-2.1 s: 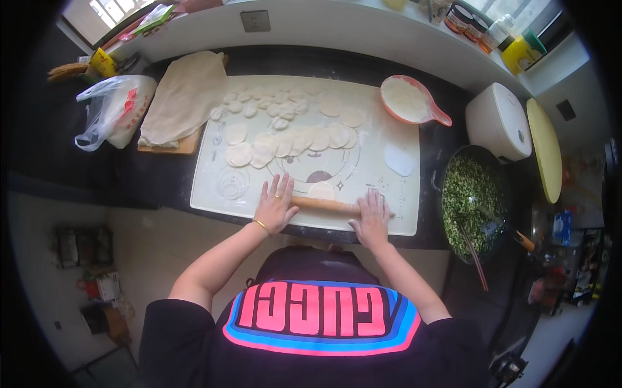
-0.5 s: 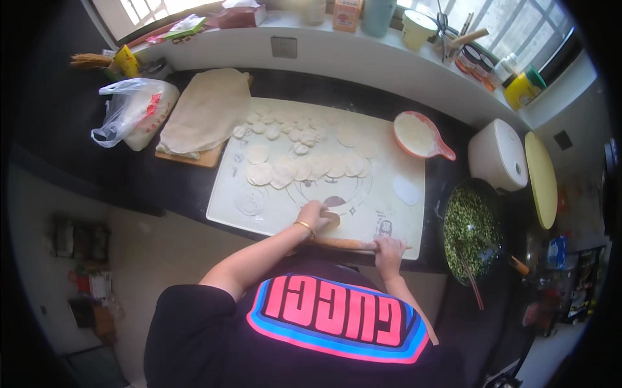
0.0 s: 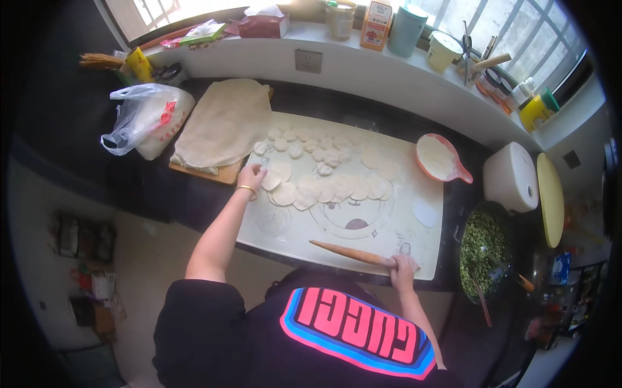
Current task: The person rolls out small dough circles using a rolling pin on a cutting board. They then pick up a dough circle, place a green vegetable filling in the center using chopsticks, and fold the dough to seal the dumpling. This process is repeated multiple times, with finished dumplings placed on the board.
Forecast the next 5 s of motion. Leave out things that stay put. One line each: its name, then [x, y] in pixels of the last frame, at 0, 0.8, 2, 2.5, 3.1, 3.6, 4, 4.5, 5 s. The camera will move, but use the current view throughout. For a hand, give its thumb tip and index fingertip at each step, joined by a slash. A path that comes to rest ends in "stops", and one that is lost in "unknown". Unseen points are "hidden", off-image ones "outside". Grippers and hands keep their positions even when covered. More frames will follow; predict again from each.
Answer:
wooden rolling pin: [363, 256] [363, 257] [361, 232] [365, 255] [364, 257] [360, 243] [360, 245] [363, 240] [363, 252]
round dough wrapper: [260, 147] [291, 172] [355, 243] [357, 242] [359, 248] [359, 248] [359, 248] [359, 248] [359, 242]
left hand: [268, 169]/[263, 164] [297, 174]/[293, 166] [328, 220]/[319, 197] [357, 242]/[355, 232] [337, 236]/[333, 212] [332, 224]/[328, 199] [325, 233]/[318, 209] [329, 230]/[322, 205] [350, 236]/[352, 216]
right hand: [392, 266]/[393, 260] [390, 270]/[393, 262] [376, 235]/[389, 214] [382, 263]/[386, 253] [372, 268]/[388, 245] [370, 249]/[387, 227] [372, 247]/[387, 226] [377, 246]/[393, 224] [380, 265]/[386, 255]

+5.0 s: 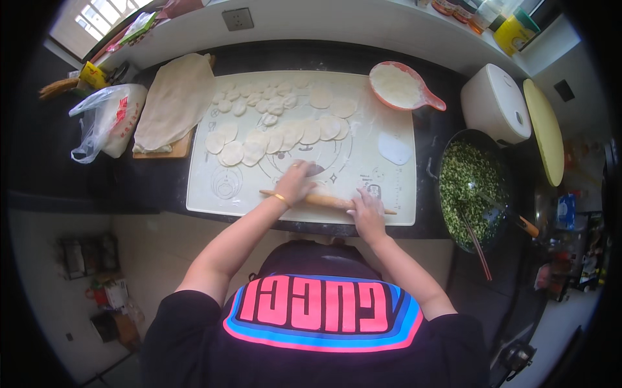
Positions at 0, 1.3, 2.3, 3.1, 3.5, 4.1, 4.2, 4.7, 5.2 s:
wooden rolling pin: [328, 201] [332, 215] [334, 209] [343, 216] [330, 188] [333, 173] [332, 186] [338, 208] [330, 202]
round dough wrapper: [314, 190] [322, 198] [215, 143] stops
round dough wrapper: [239, 109] [239, 109] [291, 134] [313, 164] [326, 182] [326, 182] [326, 182] [326, 193] [323, 194]
left hand: [311, 186]/[309, 163] [322, 196]/[320, 188] [282, 132]/[282, 130] [338, 206]/[338, 182] [299, 185]/[286, 159] [299, 166]/[285, 143] [299, 182]/[288, 158] [314, 194]/[314, 179] [299, 186]/[290, 160]
right hand: [350, 213]/[354, 201] [354, 221]/[355, 207] [360, 218]/[363, 204] [362, 219]/[360, 206] [355, 192]/[358, 175] unknown

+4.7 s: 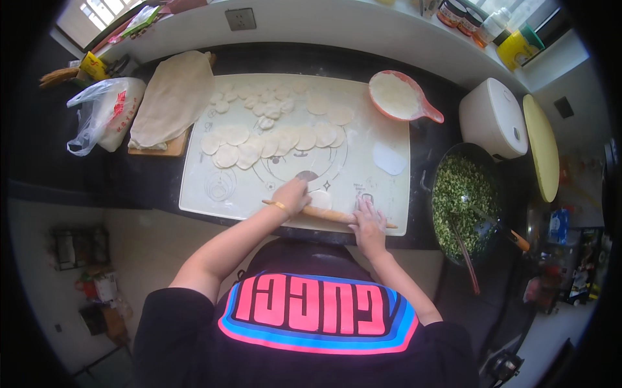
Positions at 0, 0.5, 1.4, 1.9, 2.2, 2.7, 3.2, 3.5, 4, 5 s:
wooden rolling pin: [329, 215] [322, 210] [325, 199] [325, 205] [327, 224] [331, 199] [326, 224] [331, 232] [321, 221] [334, 225]
round dough wrapper: [319, 201] [315, 201] [315, 201] [318, 194] [317, 205] [315, 206] [315, 206] [314, 207] [263, 179] [230, 160]
left hand: [307, 200]/[307, 186] [292, 192]/[284, 166] [292, 195]/[286, 169] [308, 192]/[306, 173] [305, 208]/[301, 196] [300, 175]/[298, 149] [297, 209]/[306, 184] [314, 203]/[318, 192] [261, 176]/[265, 170] [321, 195]/[317, 185]
right hand: [350, 227]/[354, 215] [330, 223]/[345, 194] [341, 206]/[349, 192] [345, 215]/[348, 203] [349, 230]/[351, 219] [346, 202]/[359, 186] [344, 237]/[346, 225] [350, 242]/[348, 233] [346, 233]/[346, 223] [354, 233]/[355, 222]

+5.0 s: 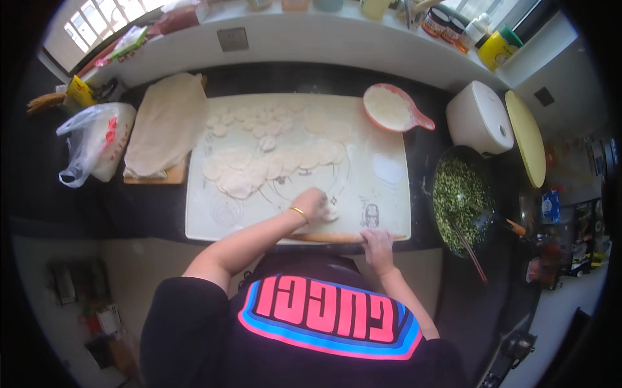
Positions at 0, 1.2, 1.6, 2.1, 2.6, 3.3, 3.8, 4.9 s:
wooden rolling pin: [343, 238] [331, 197] [329, 203] [340, 229] [336, 225] [343, 237] [335, 222] [335, 232]
round dough wrapper: [328, 212] [335, 217] [335, 217] [335, 217] [335, 217] [326, 222] stops
left hand: [328, 210]/[323, 201] [294, 187]/[282, 164] [300, 202]/[292, 179] [307, 222]/[303, 205] [300, 214]/[293, 191] [319, 220]/[317, 209] [303, 193]/[300, 167] [308, 211]/[308, 189]
right hand: [363, 243]/[363, 232] [344, 197]/[356, 172] [342, 203]/[345, 184] [354, 236]/[355, 222] [342, 235]/[350, 205] [354, 243]/[355, 230] [343, 231]/[355, 207] [348, 244]/[353, 230]

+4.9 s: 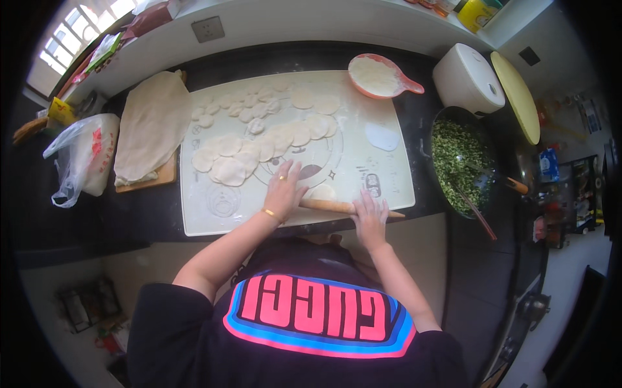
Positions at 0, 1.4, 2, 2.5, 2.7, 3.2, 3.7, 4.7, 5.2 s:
wooden rolling pin: [336, 207] [345, 177] [354, 112] [356, 118] stops
round dough wrapper: [319, 196] [274, 184] [280, 205] [295, 205] [296, 201] [333, 186] [337, 190] [348, 182] [369, 189]
bunch of overlapping dough wrappers: [243, 155] [243, 155] [243, 155] [243, 155] [243, 155] [240, 158] [272, 155] [269, 153] [262, 150]
left hand: [306, 189]/[302, 166] [266, 184]/[268, 175] [273, 200]/[277, 191] [290, 199]/[292, 195] [291, 196]/[292, 194] [238, 163]/[225, 151] [270, 151]/[261, 127] [282, 144]/[272, 132] [290, 134]/[288, 126]
right hand: [352, 217]/[354, 203] [373, 196]/[377, 183] [364, 140]/[369, 122] [303, 191]/[302, 188] [305, 190]/[305, 188] [341, 186]/[341, 184] [349, 192]/[348, 190] [358, 183]/[357, 184] [375, 189]/[377, 185]

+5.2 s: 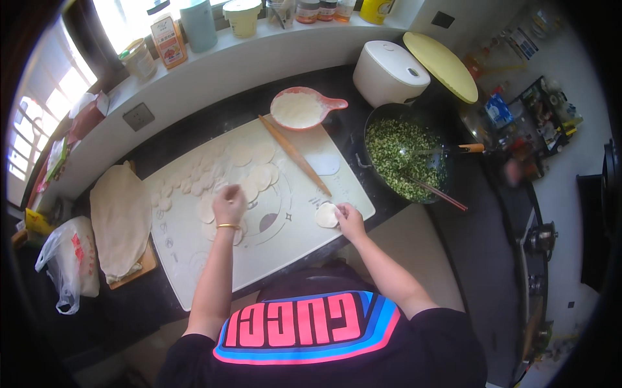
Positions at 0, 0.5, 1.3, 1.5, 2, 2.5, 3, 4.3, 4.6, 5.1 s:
pair of brown chopsticks: [442, 195] [442, 195] [438, 197] [439, 196] [439, 190] [429, 193] [455, 186] [458, 177] [441, 175] [427, 168]
round dough wrapper: [328, 215] [329, 214] [329, 214] [329, 214] [329, 214] [330, 213] [319, 209] [373, 213] [382, 211] [386, 201]
left hand: [239, 193]/[236, 187] [292, 128]/[291, 122] [219, 212]/[216, 212] [206, 263]/[192, 259] [200, 216]/[186, 207] [327, 216]/[318, 200] [312, 211]/[307, 207] [344, 214]/[352, 199] [350, 211]/[363, 197] [353, 197]/[368, 185]
right hand: [335, 212]/[336, 208] [386, 230]/[383, 227] [440, 217]/[445, 201] [443, 204]/[445, 193] [447, 184]/[441, 181] [430, 188]/[427, 185] [451, 180]/[448, 180] [450, 170]/[446, 171] [436, 165]/[431, 166] [428, 156]/[422, 159]

